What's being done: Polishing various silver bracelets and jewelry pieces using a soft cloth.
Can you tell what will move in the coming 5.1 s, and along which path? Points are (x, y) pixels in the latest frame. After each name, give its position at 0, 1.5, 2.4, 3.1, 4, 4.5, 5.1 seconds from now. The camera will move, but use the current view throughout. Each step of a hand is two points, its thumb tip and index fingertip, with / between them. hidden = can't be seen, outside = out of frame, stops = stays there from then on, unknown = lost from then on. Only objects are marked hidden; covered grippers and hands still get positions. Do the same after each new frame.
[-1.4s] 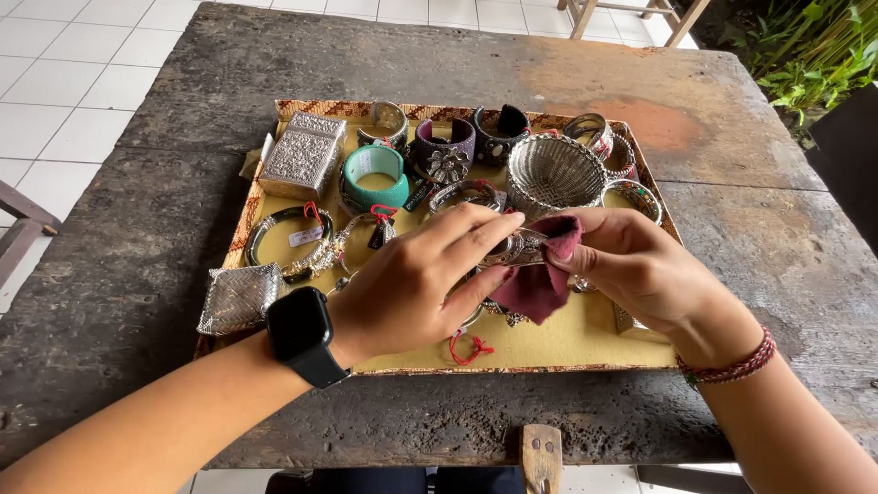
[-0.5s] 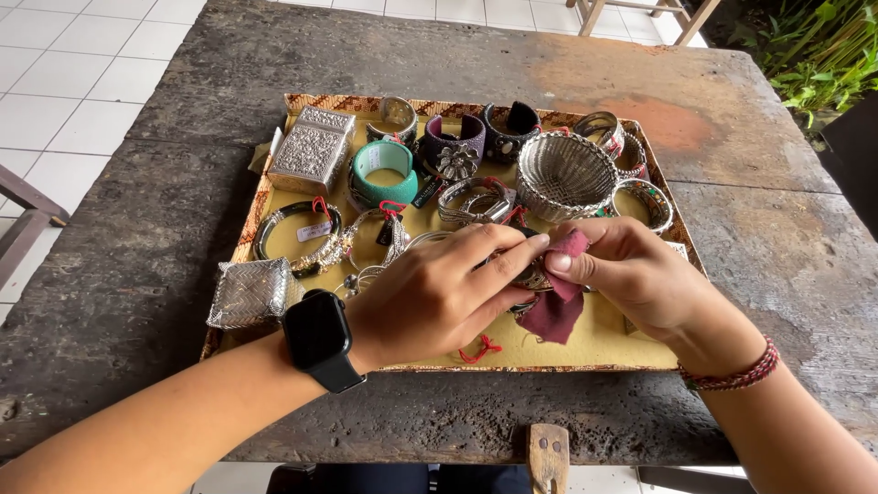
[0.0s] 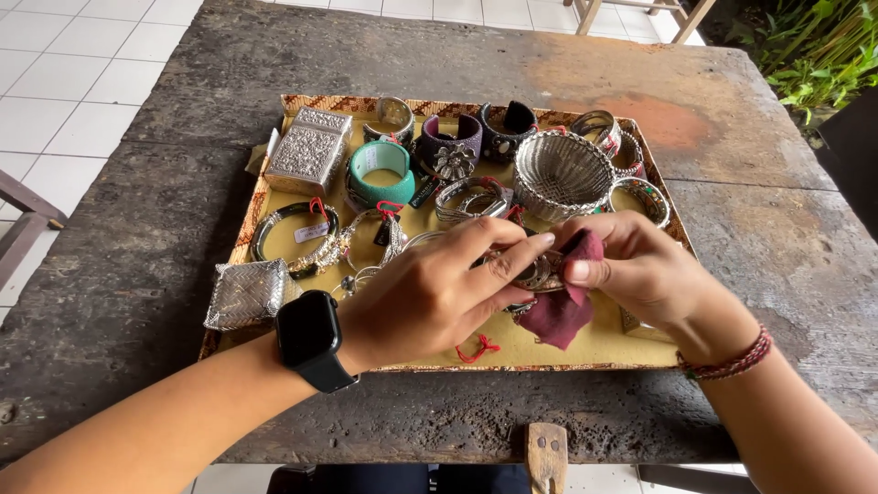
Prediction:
maroon polishing cloth: (565, 291) (552, 220) (537, 225) (544, 234) (546, 251) (556, 248) (561, 263)
silver cuff bracelet with dark stone: (532, 268) (522, 217) (515, 206) (505, 206) (508, 242) (522, 252) (551, 291)
left hand: (526, 296)/(546, 236) (508, 241)/(511, 191) (503, 228)/(500, 221) (510, 251)/(498, 227) (502, 288)/(488, 284) (505, 284)/(496, 292) (515, 296)/(519, 309)
right hand: (570, 274)/(574, 291) (567, 224)/(539, 203) (534, 246)/(522, 240) (534, 253)/(525, 238) (545, 254)/(534, 264) (553, 254)/(549, 268) (558, 250)/(555, 276)

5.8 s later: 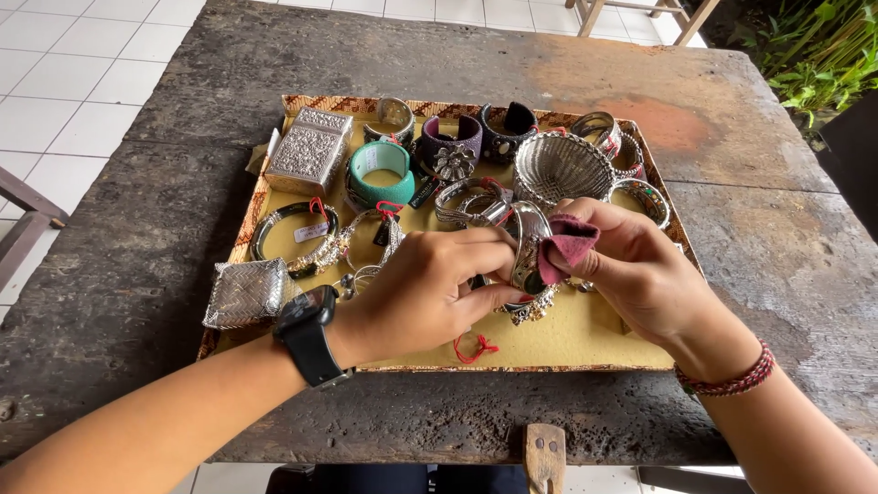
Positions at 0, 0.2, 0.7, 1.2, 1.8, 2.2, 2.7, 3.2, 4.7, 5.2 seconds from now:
maroon polishing cloth: (567, 247) (563, 245) (537, 262) (539, 278) (541, 278) (549, 250) (553, 231) (520, 247) (572, 205) (553, 232)
silver cuff bracelet with dark stone: (527, 247) (521, 227) (501, 215) (509, 225) (512, 221) (509, 218) (526, 244) (527, 244) (518, 225) (531, 239)
left hand: (524, 299)/(494, 289) (513, 279)/(515, 272) (494, 225)/(494, 228) (505, 244)/(508, 254) (501, 237)/(498, 253) (514, 261)/(499, 270) (517, 295)/(509, 282) (501, 285)/(510, 283) (500, 275)/(504, 264) (484, 278)/(521, 274)
right hand: (560, 251)/(555, 257) (558, 260)/(549, 255) (520, 266)/(535, 254) (531, 270)/(542, 277) (531, 278)/(551, 291) (539, 247)/(543, 241) (553, 233)/(546, 227) (555, 230)/(548, 267) (593, 210)/(586, 195) (564, 228)/(543, 243)

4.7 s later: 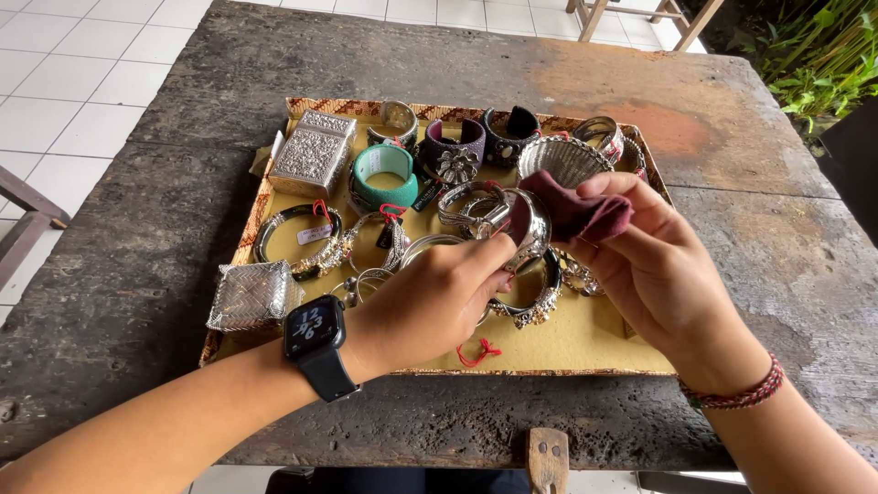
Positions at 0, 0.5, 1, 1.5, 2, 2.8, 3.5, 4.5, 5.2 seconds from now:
maroon polishing cloth: (576, 211) (557, 238) (547, 259) (550, 218) (557, 239) (564, 256) (555, 227) (566, 259) (564, 281)
silver cuff bracelet with dark stone: (521, 231) (535, 245) (538, 247) (537, 226) (542, 261) (551, 277) (532, 242) (561, 248) (570, 311)
left hand: (503, 280)/(508, 270) (488, 284)/(524, 280) (498, 286)/(521, 282) (496, 269)/(505, 264) (494, 275)/(512, 276) (499, 285)/(509, 300) (494, 280)/(511, 282) (495, 277)/(556, 277) (508, 298)/(531, 303)
right hand: (597, 216)/(589, 201) (568, 234)/(546, 249) (557, 246)/(552, 276) (562, 235)/(535, 211) (566, 230)/(550, 221) (565, 233)/(554, 251) (559, 246)/(539, 238) (578, 289)/(549, 279) (580, 260)/(576, 300)

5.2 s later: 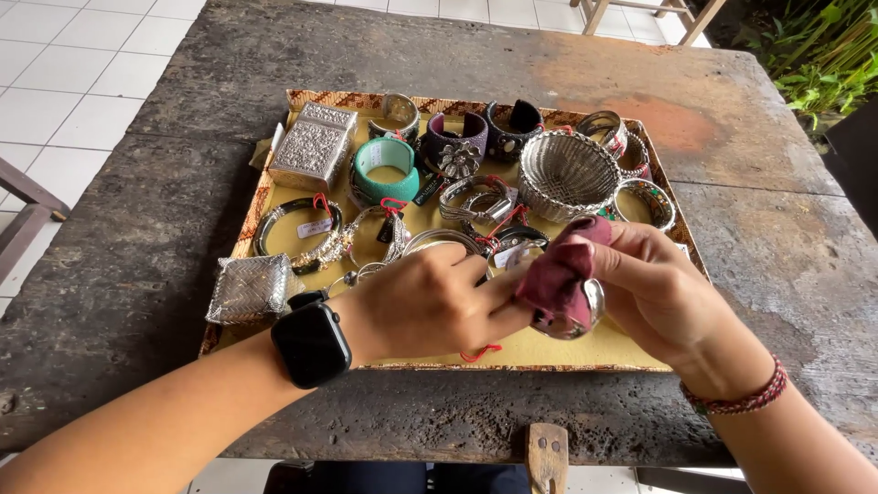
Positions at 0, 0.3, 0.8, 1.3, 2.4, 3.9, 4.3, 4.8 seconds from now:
maroon polishing cloth: (562, 274) (606, 204) (567, 246) (583, 212) (558, 223) (545, 255) (546, 251) (528, 269)
silver cuff bracelet with dark stone: (568, 305) (572, 303) (572, 321) (519, 218) (529, 195) (515, 214) (516, 209) (508, 220)
left hand: (505, 292)/(529, 297) (521, 304)/(548, 291) (534, 322)/(562, 318) (525, 293)/(546, 264) (504, 231)/(506, 183) (482, 202)/(520, 202) (484, 205)/(517, 188) (471, 199)/(509, 200)
right hand: (579, 253)/(574, 294) (627, 209)/(604, 187) (559, 278)/(524, 255) (573, 231)/(569, 241) (571, 245)/(537, 202) (546, 268)/(538, 254) (535, 277)/(544, 254) (533, 267)/(513, 264)

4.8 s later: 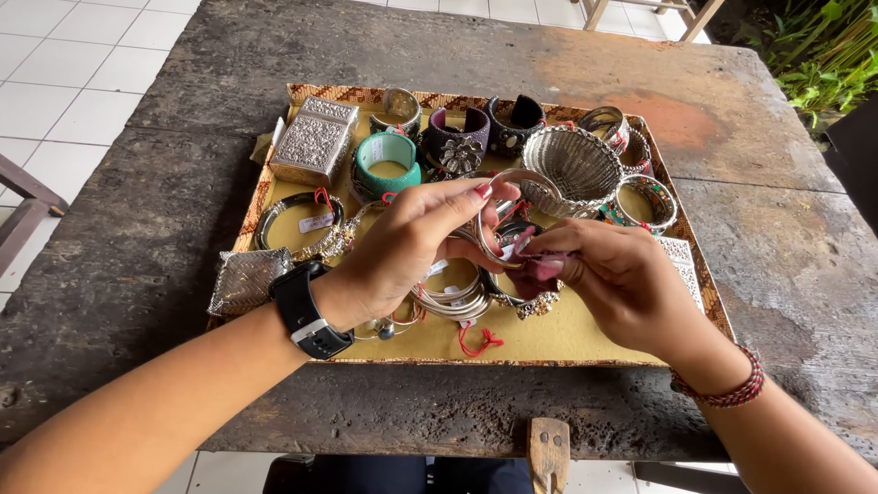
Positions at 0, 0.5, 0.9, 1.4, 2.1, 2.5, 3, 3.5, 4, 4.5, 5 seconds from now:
maroon polishing cloth: (538, 266) (552, 261) (587, 188) (547, 206) (547, 218) (542, 224) (544, 211) (532, 227) (531, 220) (544, 226) (553, 232)
silver cuff bracelet with dark stone: (517, 217) (517, 216) (510, 204) (513, 231) (524, 254) (520, 257) (528, 251) (516, 259) (522, 259) stops
left hand: (480, 195)/(518, 197) (481, 195)/(518, 196) (471, 184)/(513, 185) (525, 256)/(526, 212) (530, 283)/(532, 244) (527, 279)/(531, 238) (528, 272)/(534, 237) (529, 278)/(544, 232) (525, 275)/(530, 238) (530, 283)/(537, 240) (531, 290)/(535, 261)
right hand: (543, 264)/(523, 261) (551, 262)/(532, 254) (606, 206)/(586, 174) (573, 230)/(536, 191) (562, 239)/(539, 204) (544, 257)/(532, 201) (566, 234)/(549, 205) (543, 268)/(540, 197) (540, 272)/(543, 194) (555, 268)/(552, 204) (563, 260)/(559, 217)

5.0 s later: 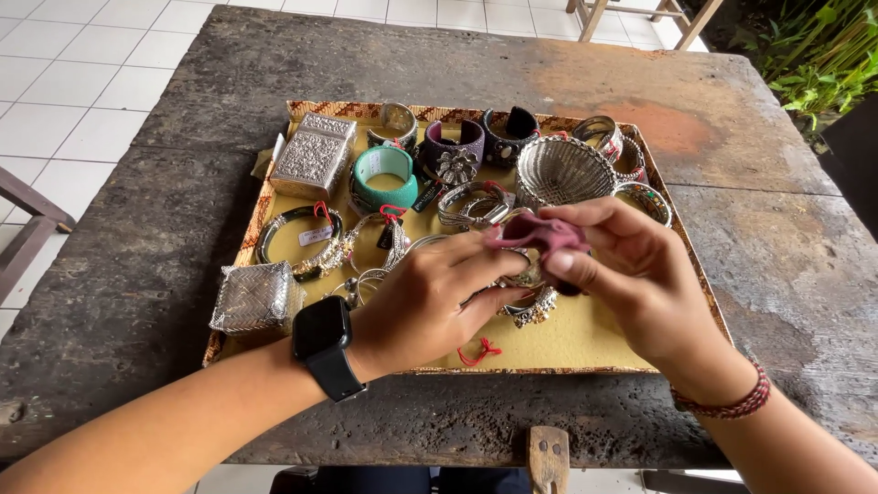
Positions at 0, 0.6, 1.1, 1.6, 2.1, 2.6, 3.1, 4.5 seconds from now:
maroon polishing cloth: (543, 242) (586, 183) (527, 254) (520, 253) (516, 250) (548, 250) (630, 264) hidden
silver cuff bracelet with dark stone: (519, 269) (541, 245) (509, 283) (494, 289) (463, 293) (478, 258) (505, 279) (590, 321)
left hand: (524, 299)/(526, 270) (525, 296)/(521, 245) (521, 287)/(546, 259) (518, 281)/(526, 279) (511, 260)/(542, 258) (486, 227)/(480, 241) (505, 255)/(533, 257) (506, 260)/(529, 245)
right hand: (553, 269)/(550, 226) (611, 196)/(586, 224) (544, 265)/(534, 230) (542, 269)/(539, 253) (532, 268)/(529, 262) (559, 263)/(558, 267) (545, 291)/(538, 242) (612, 301)/(634, 311)

